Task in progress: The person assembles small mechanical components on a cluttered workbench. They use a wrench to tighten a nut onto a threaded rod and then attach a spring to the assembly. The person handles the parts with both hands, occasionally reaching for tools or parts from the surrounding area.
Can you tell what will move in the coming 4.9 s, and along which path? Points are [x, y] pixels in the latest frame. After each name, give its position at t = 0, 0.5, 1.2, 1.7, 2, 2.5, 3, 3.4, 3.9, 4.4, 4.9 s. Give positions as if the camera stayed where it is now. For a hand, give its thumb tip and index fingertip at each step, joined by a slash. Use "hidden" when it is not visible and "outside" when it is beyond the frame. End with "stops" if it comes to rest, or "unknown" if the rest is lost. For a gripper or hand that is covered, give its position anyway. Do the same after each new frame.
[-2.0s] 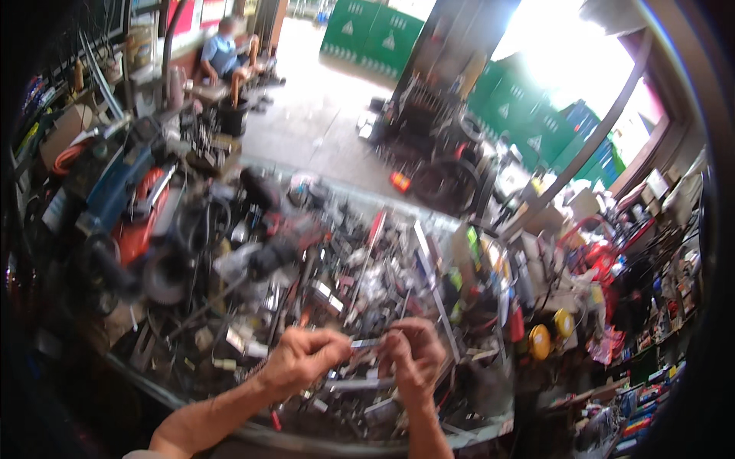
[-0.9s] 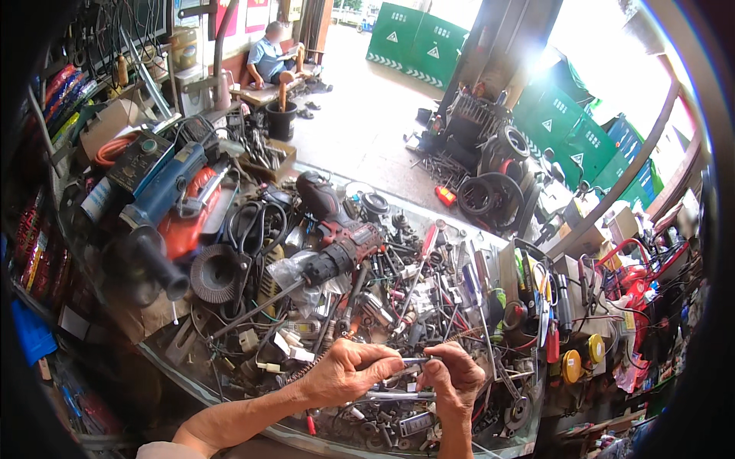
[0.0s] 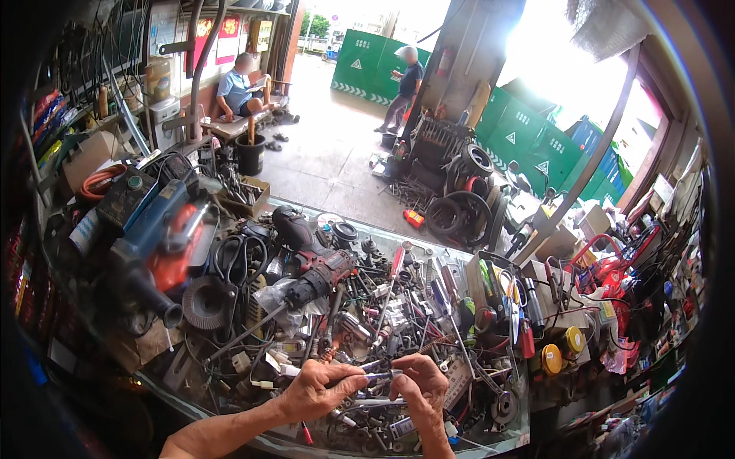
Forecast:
right hand: [400, 372]/[395, 366] [408, 367]/[397, 372] [392, 372]/[390, 381] [397, 371]/[393, 377] [401, 368]/[395, 373] [397, 370]/[391, 372] [399, 370]/[394, 376] [400, 368]/[395, 386] [396, 369]/[391, 393] [395, 372]/[389, 382] [393, 371]/[388, 384]

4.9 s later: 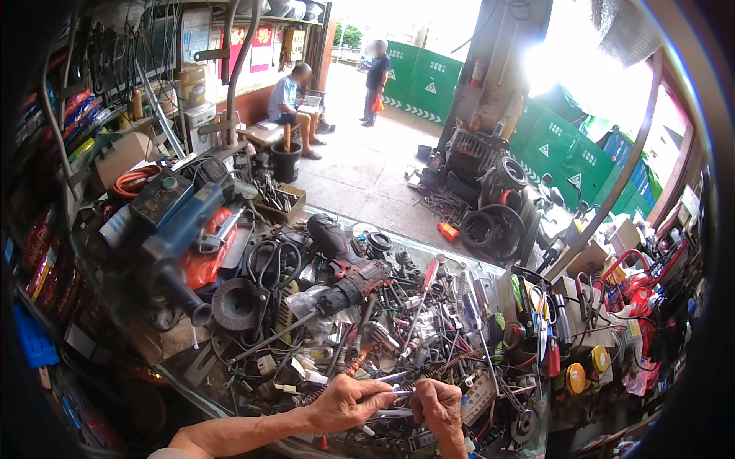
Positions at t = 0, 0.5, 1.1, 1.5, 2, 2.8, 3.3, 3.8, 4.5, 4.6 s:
long silver threaded bolt: [400, 394] [398, 393] [399, 394] [381, 377] [394, 384] [399, 400] [397, 397] stops
silver hex nut: [413, 392] [412, 392] [413, 394] [392, 375] [410, 380] [412, 399] [409, 394] stops
left hand: [392, 400]/[394, 392] [390, 400]/[394, 392] [390, 400]/[392, 392] [379, 381]/[381, 378] [386, 391]/[386, 384] [392, 409]/[390, 399] stops
right hand: [417, 383]/[411, 395] [417, 381]/[409, 404] [421, 379]/[407, 397] [436, 387]/[410, 384] [414, 384]/[410, 372] [418, 385]/[410, 409] [416, 385]/[408, 399] [411, 386]/[405, 398] [415, 384]/[406, 393] [415, 384]/[406, 391]

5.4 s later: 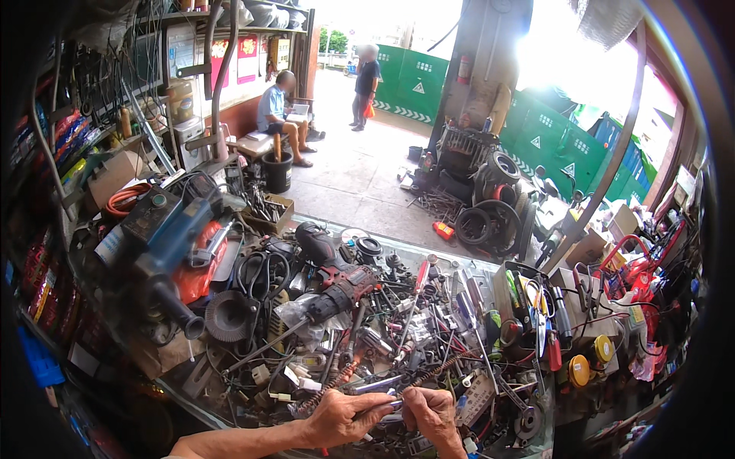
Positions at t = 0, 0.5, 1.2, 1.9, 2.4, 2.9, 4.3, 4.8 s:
right hand: [408, 386]/[403, 414] [405, 395]/[401, 397] [407, 392]/[403, 404] [412, 388]/[404, 409] [417, 400]/[406, 387] [402, 392]/[398, 394] [401, 390]/[398, 409] [399, 393]/[395, 403]

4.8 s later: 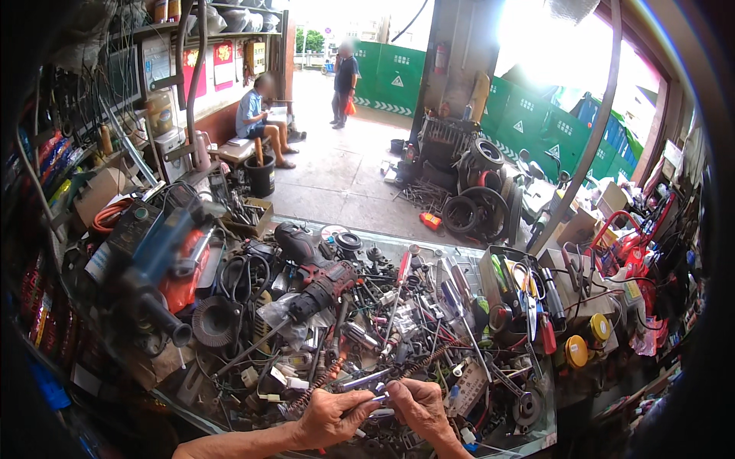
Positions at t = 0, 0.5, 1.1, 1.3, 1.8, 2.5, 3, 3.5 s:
long silver threaded bolt: [379, 398] [379, 399] [376, 399] [379, 400] [369, 389] [394, 378] [331, 400] hidden
silver hex nut: [387, 395] [388, 395] [388, 394] [386, 397] [380, 384] [403, 374] [363, 368] hidden
left hand: [376, 409]/[375, 396] [376, 409]/[376, 397] [377, 409]/[376, 396] [377, 409]/[377, 395] [366, 395]/[365, 388] [394, 382]/[393, 382] [342, 368]/[356, 381] [318, 386]/[331, 401]
right hand: [387, 386]/[385, 398] [390, 385]/[387, 397] [388, 380]/[384, 396] [386, 386]/[387, 399] [382, 393]/[383, 390] [405, 376]/[402, 372] [391, 371]/[397, 370] [480, 368]/[476, 380]

